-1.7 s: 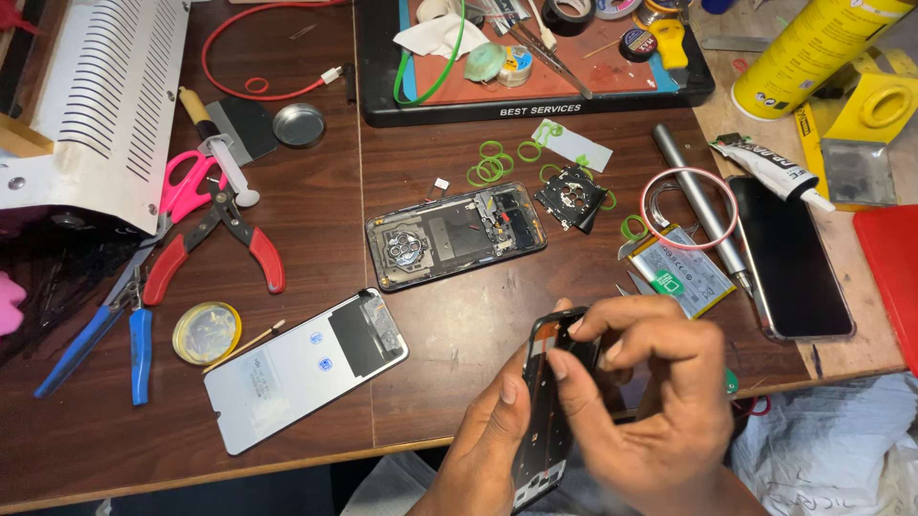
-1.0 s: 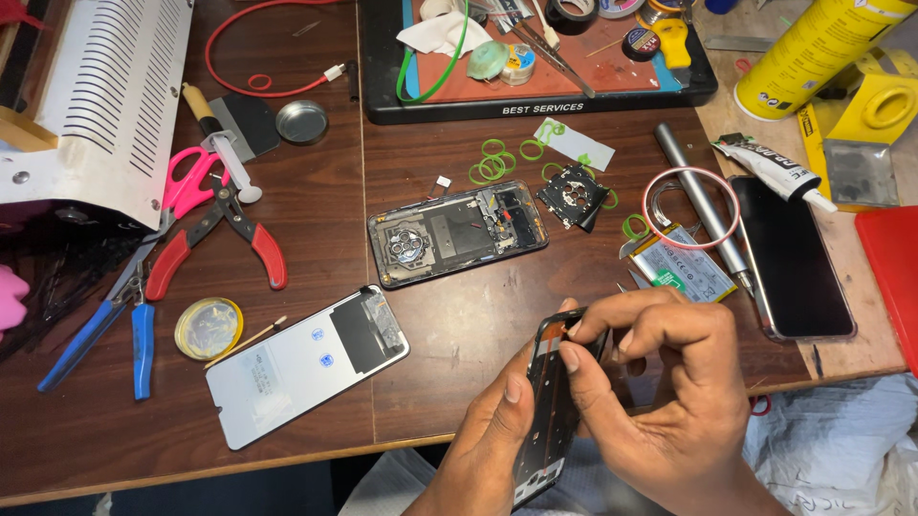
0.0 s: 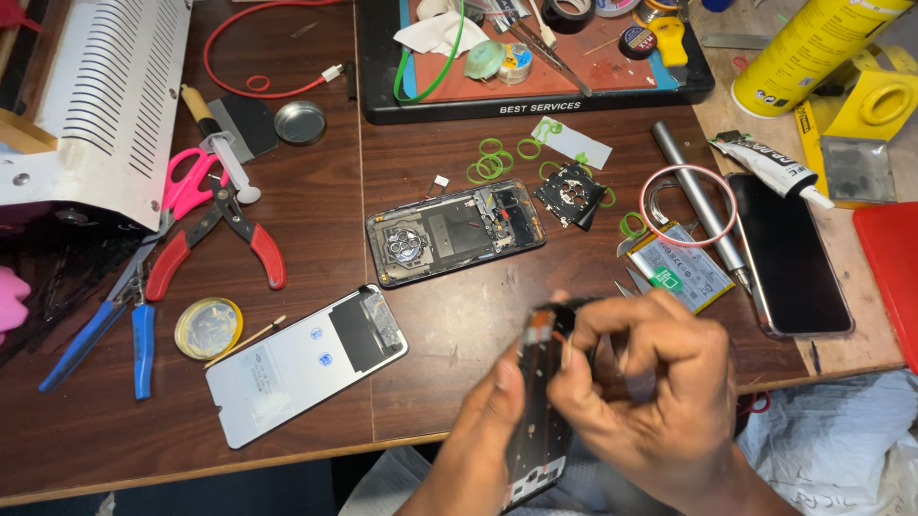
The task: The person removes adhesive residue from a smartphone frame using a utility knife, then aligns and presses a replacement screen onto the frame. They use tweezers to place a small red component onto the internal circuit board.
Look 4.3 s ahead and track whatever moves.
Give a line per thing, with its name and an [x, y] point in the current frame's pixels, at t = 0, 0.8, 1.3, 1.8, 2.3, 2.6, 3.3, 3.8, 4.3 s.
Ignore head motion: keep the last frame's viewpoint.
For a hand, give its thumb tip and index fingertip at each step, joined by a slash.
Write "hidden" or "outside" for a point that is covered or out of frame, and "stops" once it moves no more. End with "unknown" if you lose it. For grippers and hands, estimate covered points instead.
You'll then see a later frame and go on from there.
black smartphone frame: [542, 407] [514, 373] [542, 393] [554, 393] [552, 393] [549, 393] [547, 394] [549, 393] [541, 392]
left hand: [499, 359]/[561, 330] [441, 325]/[538, 305] [489, 354]/[540, 303] [511, 365]/[555, 306] [515, 364]/[555, 305] [511, 362]/[554, 304] [512, 361]/[554, 307] [519, 368]/[551, 304] [506, 365]/[550, 304]
right hand: [566, 364]/[634, 371] [721, 432]/[730, 415] [534, 315]/[591, 306] [561, 342]/[612, 360] [551, 332]/[626, 338] [551, 332]/[610, 343] [553, 334]/[627, 349] [554, 340]/[618, 352] [544, 337]/[610, 364]

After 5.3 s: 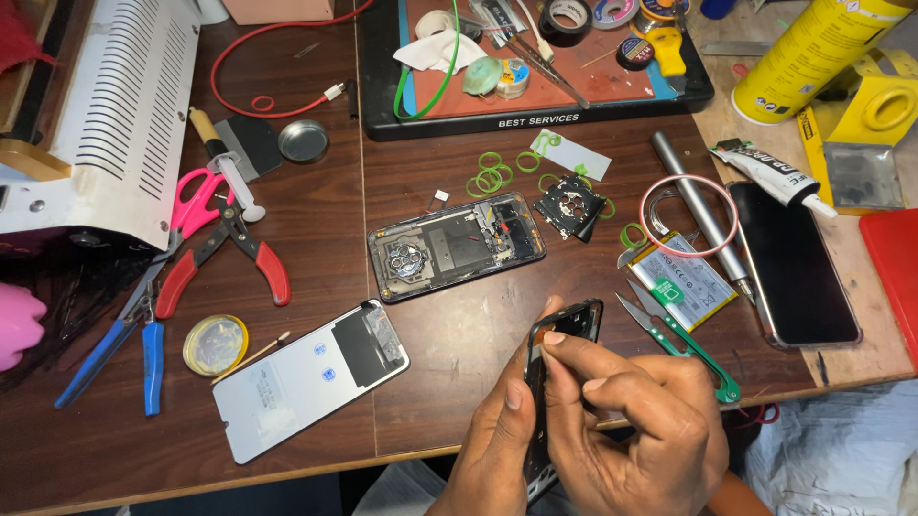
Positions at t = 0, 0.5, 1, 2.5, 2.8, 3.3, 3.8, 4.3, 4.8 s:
black smartphone frame: [542, 404] [545, 405] [543, 406] [556, 405] [556, 407] [559, 410] [561, 412] [564, 410] [576, 387]
left hand: [504, 378]/[549, 313] [509, 377]/[554, 314] [508, 374]/[555, 316] [519, 383]/[564, 316] [527, 385]/[570, 320] [535, 393]/[575, 325] [534, 389]/[578, 325] [540, 397]/[582, 324] [551, 409]/[590, 334]
right hand: [545, 345]/[610, 376] [551, 358]/[599, 391] [545, 348]/[615, 377] [568, 357]/[666, 342] [570, 354]/[659, 340] [575, 353]/[657, 342] [574, 361]/[663, 358] [577, 357]/[680, 359] [583, 370]/[668, 383]

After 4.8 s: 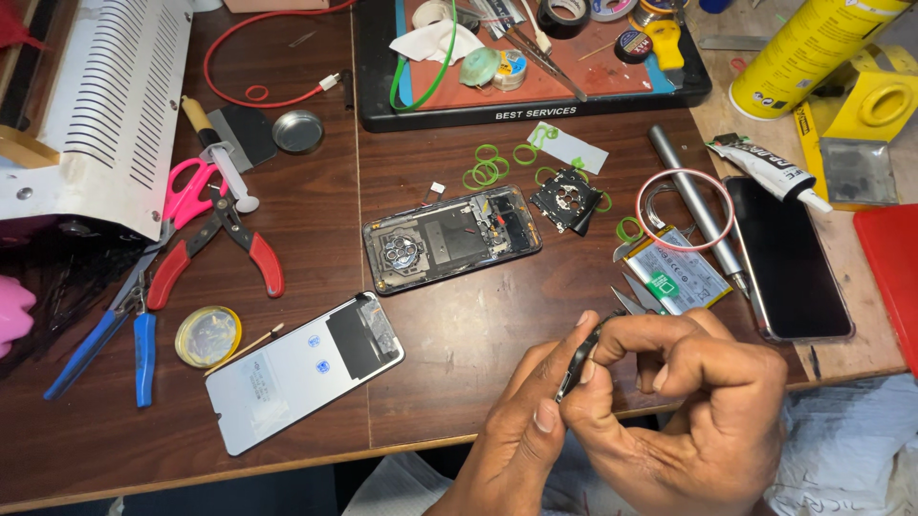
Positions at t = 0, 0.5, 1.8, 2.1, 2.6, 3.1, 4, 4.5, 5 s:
black smartphone frame: [571, 380] [574, 387] [584, 387] [576, 386] [547, 402] stops
left hand: [546, 402]/[586, 328] [541, 395]/[585, 328] [556, 414]/[598, 334] [547, 404]/[590, 329] [507, 375]/[563, 312] stops
right hand: [578, 364]/[662, 376] [591, 354]/[698, 362] [592, 370]/[690, 375] [574, 390]/[675, 383] [561, 376]/[651, 373] [552, 361]/[631, 358] [558, 356]/[624, 363] [562, 357]/[625, 368] [564, 356]/[633, 364]

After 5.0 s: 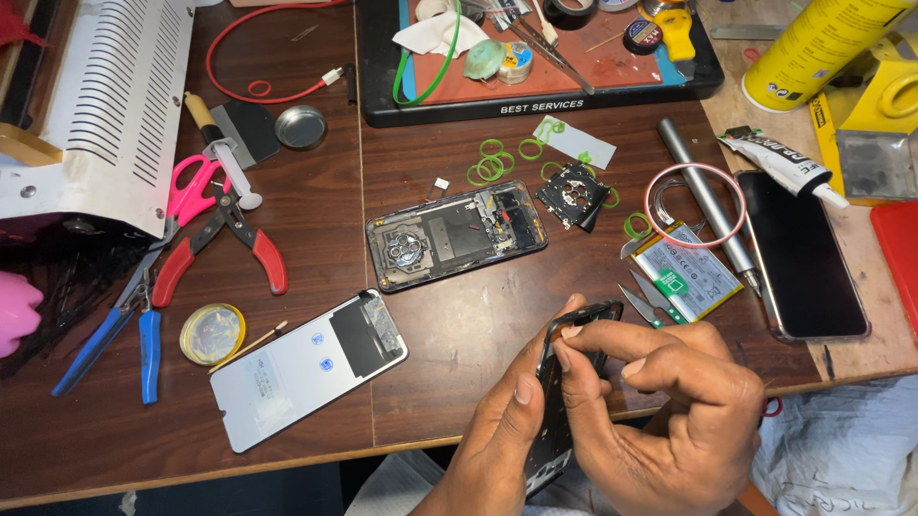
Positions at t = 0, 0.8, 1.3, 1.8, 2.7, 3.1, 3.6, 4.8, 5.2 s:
left hand: [516, 370]/[569, 311] [519, 370]/[570, 310] [528, 379]/[573, 312] [518, 375]/[568, 312] [530, 380]/[577, 316] [535, 381]/[580, 315] [519, 370]/[573, 311] [507, 360]/[564, 307] [507, 358]/[565, 306]
right hand: [569, 354]/[640, 363] [568, 349]/[658, 351] [569, 364]/[624, 387] [564, 357]/[607, 403] [572, 356]/[621, 393] [567, 352]/[636, 383] [554, 357]/[620, 395] [551, 347]/[606, 394] [550, 345]/[614, 371]

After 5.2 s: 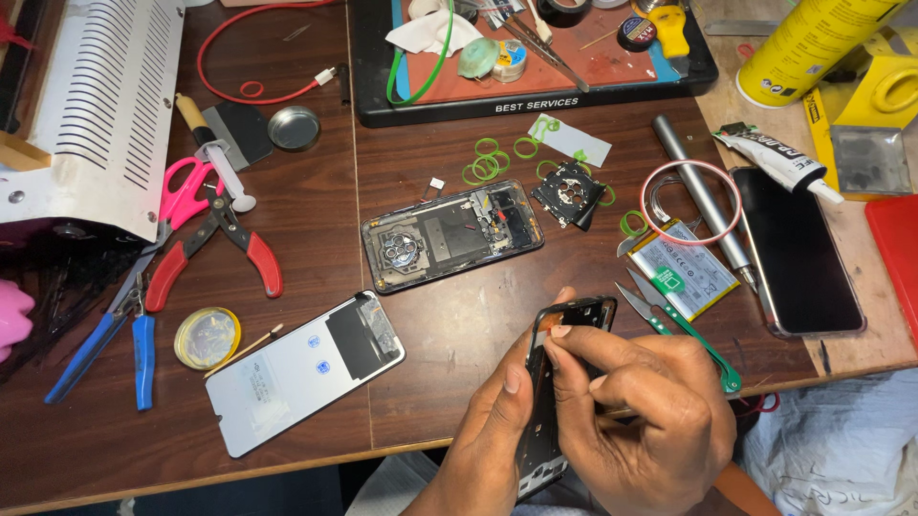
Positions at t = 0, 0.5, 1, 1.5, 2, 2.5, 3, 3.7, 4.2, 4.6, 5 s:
right hand: [547, 344]/[612, 370] [550, 330]/[599, 367] [544, 340]/[600, 375] [545, 337]/[596, 374] [548, 340]/[579, 372] [553, 345]/[571, 369] [538, 325]/[583, 361] [557, 340]/[634, 340] [563, 331]/[627, 325] [551, 348]/[614, 358] [551, 335]/[623, 344]

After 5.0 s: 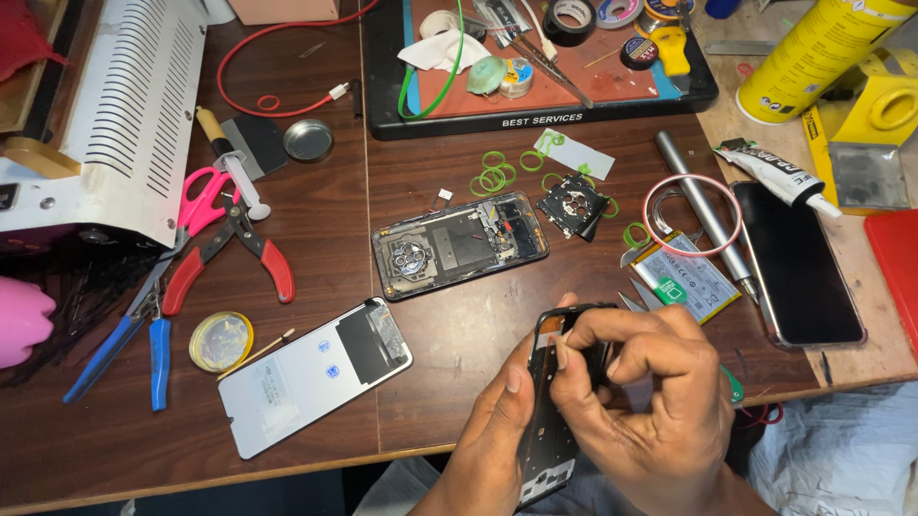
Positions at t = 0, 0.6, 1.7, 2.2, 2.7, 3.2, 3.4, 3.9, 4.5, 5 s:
black smartphone frame: [548, 409] [560, 406] [558, 406] [558, 405] [566, 404] [571, 402] [566, 404] [567, 404] [559, 406] [557, 408]
left hand: [509, 362]/[566, 313] [523, 362]/[574, 314] [521, 358]/[569, 312] [519, 358]/[570, 311] [533, 365]/[576, 310] stops
right hand: [556, 343]/[627, 352] [569, 339]/[639, 340] [558, 349]/[635, 361] [554, 348]/[627, 364] [564, 342]/[626, 350] [600, 354]/[682, 355] [578, 350]/[647, 346] [579, 342]/[645, 345] [567, 355]/[636, 354] [563, 350]/[628, 343]

